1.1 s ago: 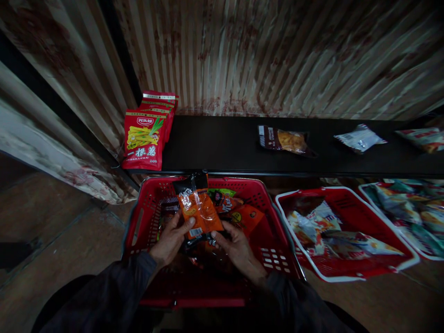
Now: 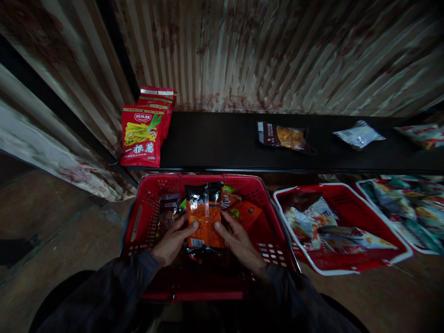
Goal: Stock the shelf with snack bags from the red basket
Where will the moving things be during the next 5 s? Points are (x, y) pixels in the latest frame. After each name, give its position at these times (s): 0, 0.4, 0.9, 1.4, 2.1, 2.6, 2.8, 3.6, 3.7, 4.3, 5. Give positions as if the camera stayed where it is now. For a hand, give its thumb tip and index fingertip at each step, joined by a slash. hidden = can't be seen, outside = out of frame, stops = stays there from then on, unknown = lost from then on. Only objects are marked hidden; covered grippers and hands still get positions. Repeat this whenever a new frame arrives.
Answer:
orange snack bag: (205, 217) (208, 222) (208, 222) (210, 225) (211, 227) (211, 225) (210, 225) (197, 208) (198, 207) (207, 210) (190, 228)
left hand: (199, 222)/(202, 212) (202, 228)/(205, 214) (204, 232)/(206, 215) (207, 237)/(208, 217) (208, 239)/(208, 220) (207, 238)/(209, 218) (205, 236)/(207, 218) (197, 222)/(195, 205) (196, 222)/(194, 203) (192, 220)/(200, 208) (176, 197)/(179, 200)
right hand: (217, 223)/(211, 209) (217, 219)/(210, 211) (218, 218)/(211, 210) (221, 216)/(212, 214) (226, 212)/(217, 210) (228, 212)/(217, 212) (227, 211)/(217, 207) (211, 233)/(208, 214) (212, 233)/(211, 212) (210, 232)/(210, 210) (205, 249)/(198, 224)

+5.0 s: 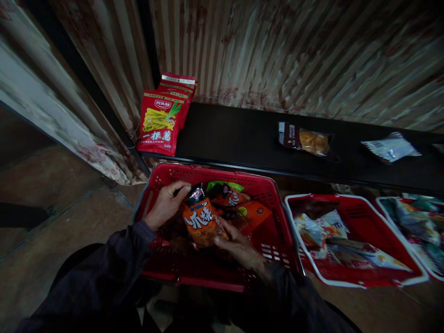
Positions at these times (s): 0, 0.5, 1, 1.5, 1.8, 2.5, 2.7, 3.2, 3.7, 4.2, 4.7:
orange snack bag: (201, 218) (200, 218) (213, 207) (221, 197) (220, 196) (221, 192) (221, 193) (222, 194) (220, 197) (209, 199) (223, 218)
left hand: (190, 187)/(192, 190) (189, 186)/(187, 193) (187, 185)/(188, 185) (212, 223)/(215, 214) (209, 218)/(210, 215) (211, 213)/(213, 207) (213, 217)/(215, 205) (212, 224)/(215, 205) (206, 227)/(212, 209) (197, 233)/(202, 213) (204, 257)/(213, 234)
right hand: (215, 240)/(208, 216) (217, 238)/(207, 218) (228, 222)/(223, 211) (235, 215)/(229, 207) (225, 227)/(223, 204) (227, 219)/(224, 204) (226, 218)/(224, 204) (223, 222)/(223, 206) (217, 226)/(218, 208) (210, 233)/(211, 211) (224, 265)/(222, 233)

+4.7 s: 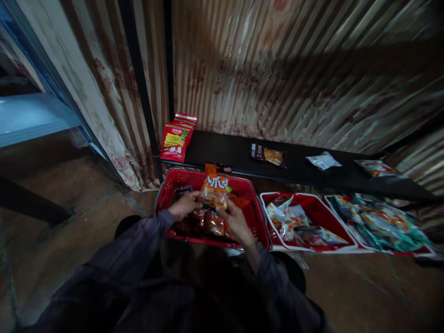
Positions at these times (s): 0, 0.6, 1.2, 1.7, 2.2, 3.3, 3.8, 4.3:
orange snack bag: (216, 188) (216, 197) (219, 194) (216, 188) (212, 178) (224, 128) (209, 130) (206, 128)
left hand: (206, 208)/(210, 198) (207, 217)/(211, 208) (212, 215)/(213, 209) (210, 208)/(210, 206) (207, 195)/(209, 190) (216, 141)/(217, 135) (203, 138)/(202, 135) (206, 138)/(201, 130)
right hand: (216, 207)/(215, 198) (218, 214)/(216, 208) unknown

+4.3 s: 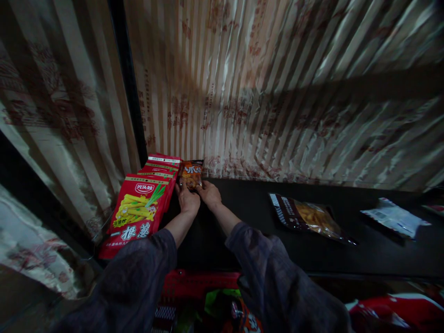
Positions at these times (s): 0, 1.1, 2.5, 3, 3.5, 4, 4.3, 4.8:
brown potato snack bag with checkered top: (164, 319) (164, 319) (164, 319) outside outside outside outside outside
right hand: (197, 187)/(198, 185) (196, 190)/(198, 190) outside outside outside outside outside outside

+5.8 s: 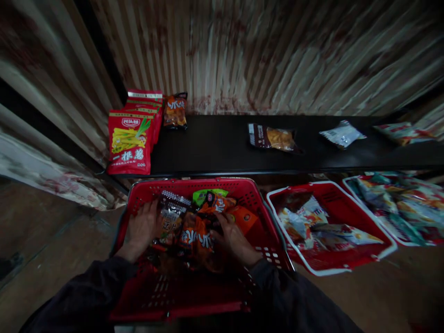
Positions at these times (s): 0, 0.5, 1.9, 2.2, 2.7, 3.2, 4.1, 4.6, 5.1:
orange snack bag: (198, 240) (204, 244) (207, 239) (205, 236) (190, 215) (188, 212) (191, 209) (196, 219) (205, 220)
left hand: (162, 216)/(162, 208) (193, 229)/(193, 218) (194, 228)/(198, 227) (199, 240)/(200, 227) (186, 217)/(185, 211) (186, 217)/(186, 210) (193, 242)/(190, 216) (195, 253)/(196, 225) (198, 243)/(200, 227)
right hand: (214, 232)/(213, 214) (210, 220)/(210, 224) (220, 209)/(221, 214) (221, 207)/(222, 211) (208, 221)/(203, 219) (203, 233)/(201, 222) (204, 236)/(202, 226) (205, 233)/(202, 221) (212, 219)/(208, 216)

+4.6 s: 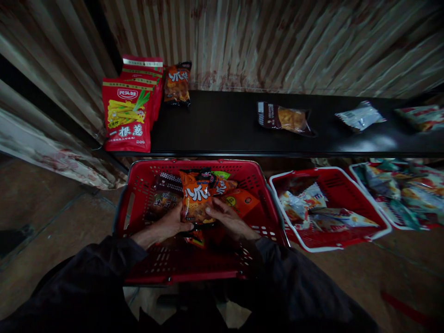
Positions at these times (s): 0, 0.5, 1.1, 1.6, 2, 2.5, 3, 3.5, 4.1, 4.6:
orange snack bag: (198, 198) (207, 199) (212, 206) (213, 205) (211, 206) (210, 203) (202, 185) (199, 183) (189, 196) (190, 197)
left hand: (196, 228)/(197, 204) (199, 220)/(201, 205) (201, 232)/(203, 212) (195, 232)/(200, 208) (189, 229)/(197, 208) (189, 225)/(198, 208) (193, 212)/(195, 196) (187, 204)/(177, 182) (191, 207)/(192, 193) (191, 203)/(196, 199)
right hand: (207, 210)/(203, 200) (214, 198)/(210, 195) (226, 188)/(219, 188) (227, 186)/(221, 186) (229, 185)/(223, 185) (235, 182)/(225, 187) (210, 211)/(206, 195) (206, 209)/(205, 193) (197, 233)/(194, 210) (207, 208)/(203, 202)

